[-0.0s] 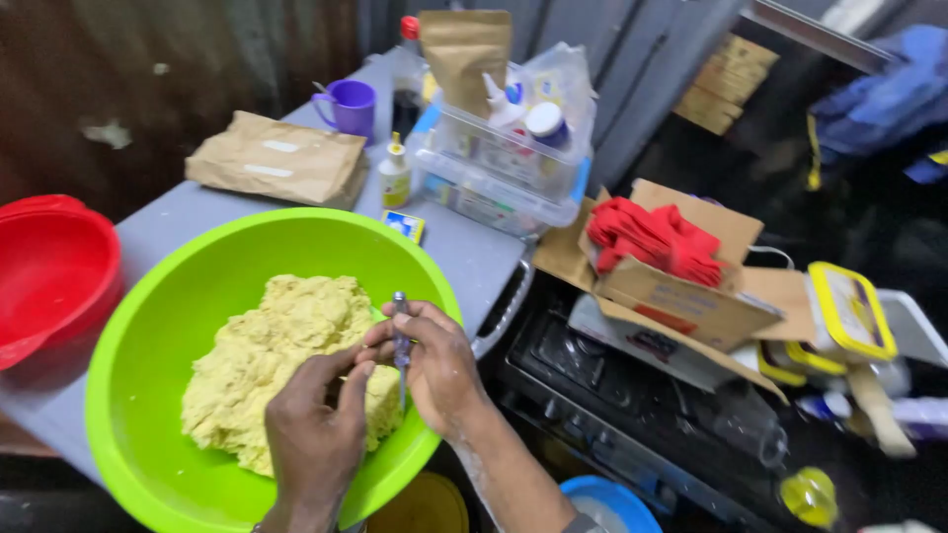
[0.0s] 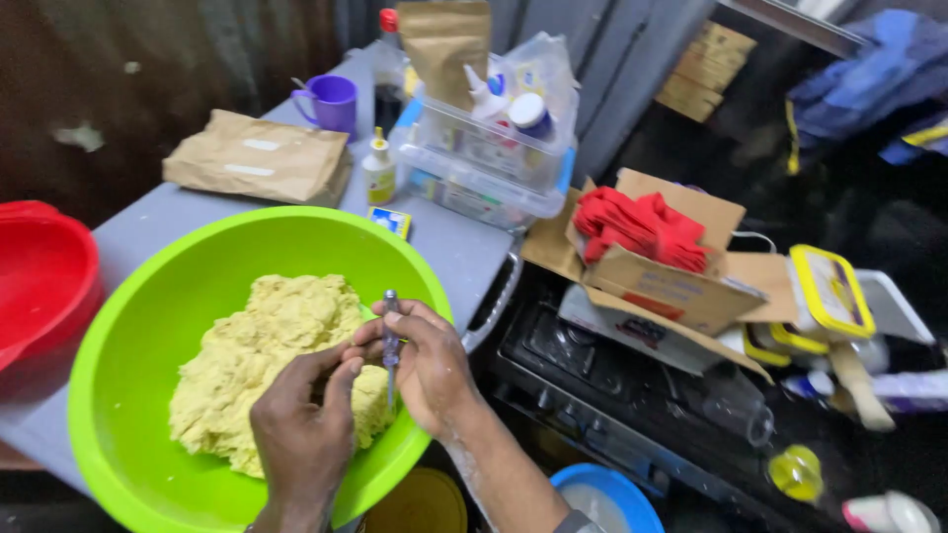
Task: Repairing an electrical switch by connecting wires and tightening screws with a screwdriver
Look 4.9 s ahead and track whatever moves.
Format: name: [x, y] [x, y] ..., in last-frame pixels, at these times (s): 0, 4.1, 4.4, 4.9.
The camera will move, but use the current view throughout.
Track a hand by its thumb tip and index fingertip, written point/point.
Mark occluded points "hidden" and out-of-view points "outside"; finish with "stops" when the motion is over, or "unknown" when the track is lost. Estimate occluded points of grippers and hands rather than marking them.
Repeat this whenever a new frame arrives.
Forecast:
clear-handled tester screwdriver: [391, 343] [838, 288] [838, 117] outside
right hand: [388, 318]/[378, 313] [905, 330]/[889, 316] [885, 130]/[879, 119] outside

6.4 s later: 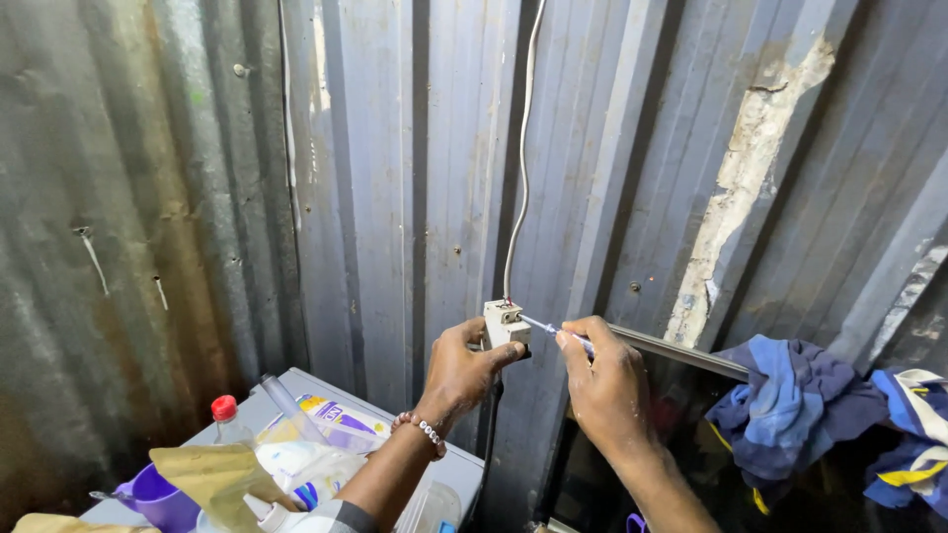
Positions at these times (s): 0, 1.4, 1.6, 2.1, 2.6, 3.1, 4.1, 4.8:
clear-handled tester screwdriver: [557, 332] [562, 336] [562, 332] [555, 332] [551, 336] [581, 389] [605, 423] [616, 431]
white circuit breaker switch: [505, 326] [510, 326] [514, 324] [513, 326] [514, 336] [518, 356] [552, 381] [560, 391]
left hand: [520, 345]/[510, 331] [532, 343]/[520, 333] [536, 344]/[521, 335] [535, 345]/[523, 341] [536, 351]/[524, 352] [527, 348]/[509, 362] [570, 378]/[565, 396] [576, 384]/[576, 386]
right hand: [565, 336]/[564, 339] [559, 341]/[570, 326] [560, 336]/[568, 344] [559, 336]/[563, 334] [572, 352]/[556, 349] [592, 390]/[591, 382] [596, 424]/[613, 433] [614, 428]/[637, 437]

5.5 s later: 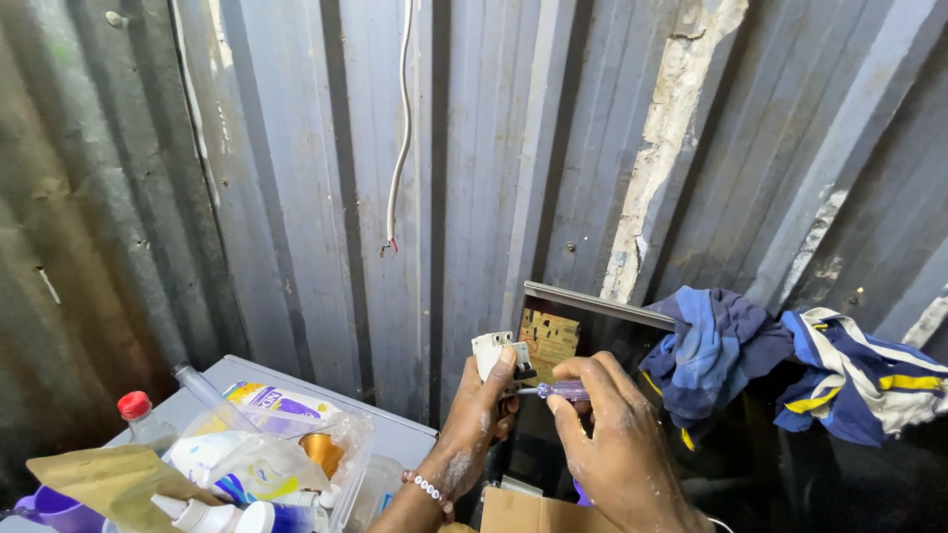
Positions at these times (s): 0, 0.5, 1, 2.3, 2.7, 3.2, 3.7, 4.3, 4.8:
clear-handled tester screwdriver: [551, 389] [546, 401] [567, 409] [589, 409] [585, 418] [579, 418] [574, 420] [579, 417] [630, 420]
white circuit breaker switch: [502, 360] [505, 367] [524, 378] [534, 393] [530, 391] [523, 389] [524, 390] [526, 393] [537, 396]
left hand: [508, 348]/[512, 356] [509, 354]/[514, 368] [514, 369]/[523, 393] [534, 384]/[532, 420] [529, 379]/[529, 418] [520, 375]/[526, 415] [525, 382]/[520, 418] [519, 375]/[532, 422] [532, 374]/[529, 415]
right hand: [557, 396]/[556, 381] [556, 410]/[553, 413] [565, 395]/[584, 414] [579, 404]/[577, 415] [584, 413]/[567, 411] [577, 411]/[582, 419] [575, 399]/[589, 430] [577, 406]/[590, 414] [633, 388]/[630, 399]

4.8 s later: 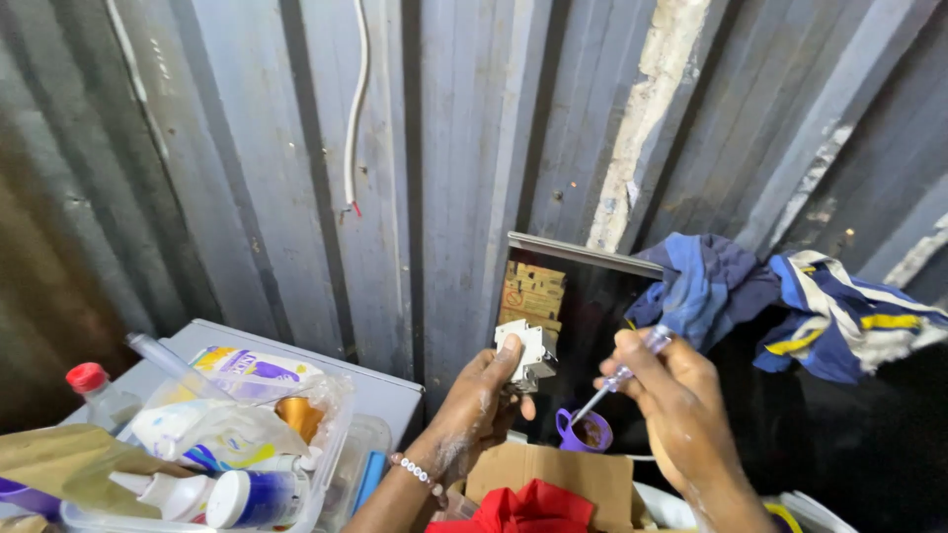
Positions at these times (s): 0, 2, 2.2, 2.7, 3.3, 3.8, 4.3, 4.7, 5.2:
clear-handled tester screwdriver: [621, 376] hidden hidden hidden hidden hidden hidden hidden outside
white circuit breaker switch: [524, 354] hidden hidden hidden outside outside outside outside outside
black power cable: hidden hidden hidden [372, 450] hidden hidden outside outside outside
left hand: [518, 332]/[516, 374] [415, 347]/[416, 366] [400, 339]/[405, 360] [382, 340]/[389, 359] [340, 483]/[373, 499] outside outside outside outside

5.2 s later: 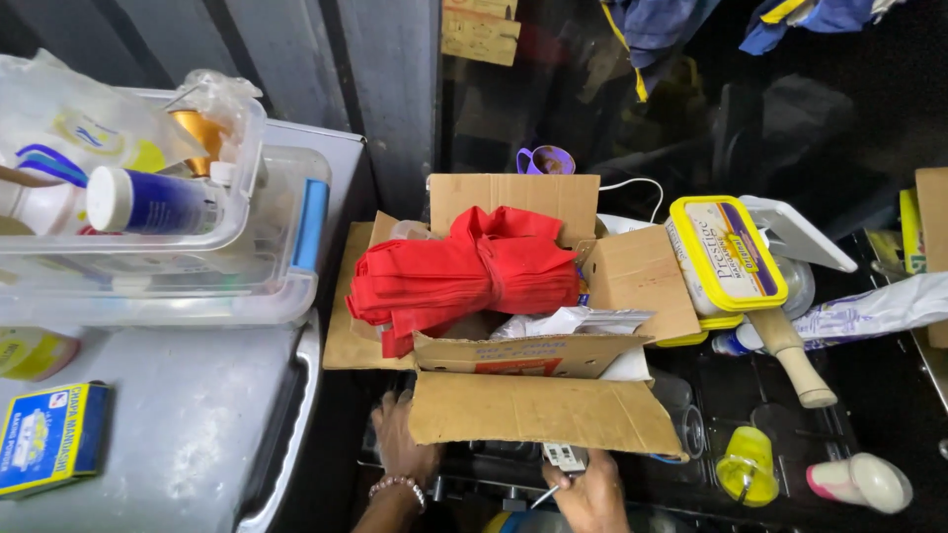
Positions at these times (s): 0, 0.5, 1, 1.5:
clear-handled tester screwdriver: [551, 490] outside outside outside
white circuit breaker switch: [564, 457] [560, 478] [578, 531] outside
black power cable: [500, 455] [517, 455] [532, 456] [532, 456]
left hand: [445, 408]/[431, 403] [432, 448]/[425, 413] [440, 458]/[434, 450] outside
right hand: [581, 432]/[578, 427] [571, 450]/[545, 455] [598, 495]/[560, 506] outside

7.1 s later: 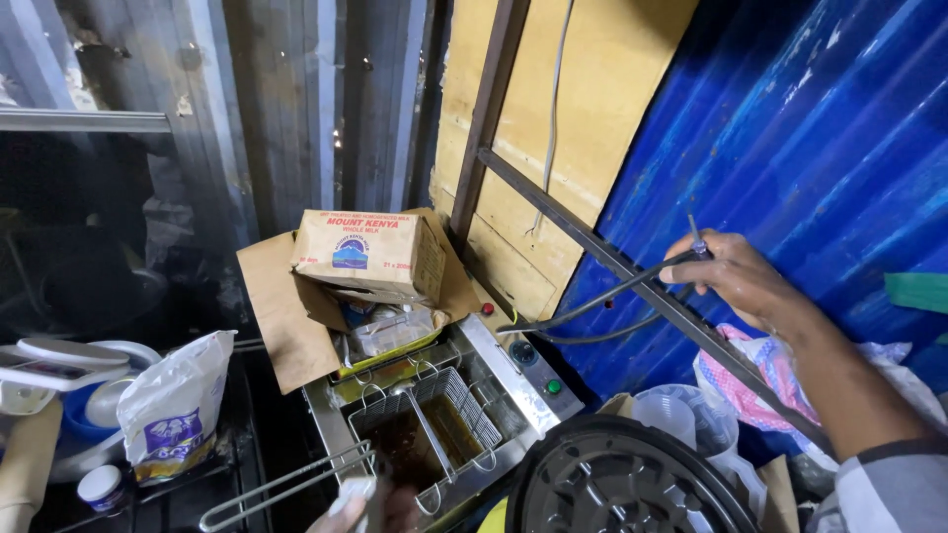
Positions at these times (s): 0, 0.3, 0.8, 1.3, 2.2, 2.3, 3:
clear-handled tester screwdriver: [699, 247] [706, 249] [721, 286] [644, 325] outside outside outside
white circuit breaker switch: [360, 500] [444, 399] [440, 333] [238, 350] outside outside [171, 524]
black power cable: [607, 295] [599, 298] [583, 336] [456, 371] [499, 531] outside [381, 460]
left hand: [357, 490]/[395, 480] [427, 373]/[456, 377] [423, 317]/[446, 304] [202, 352]/[274, 300] outside outside [129, 519]/[195, 472]
right hand: [662, 278]/[664, 264] [669, 278]/[665, 268] [690, 306]/[696, 310] [624, 330]/[626, 318] outside outside outside

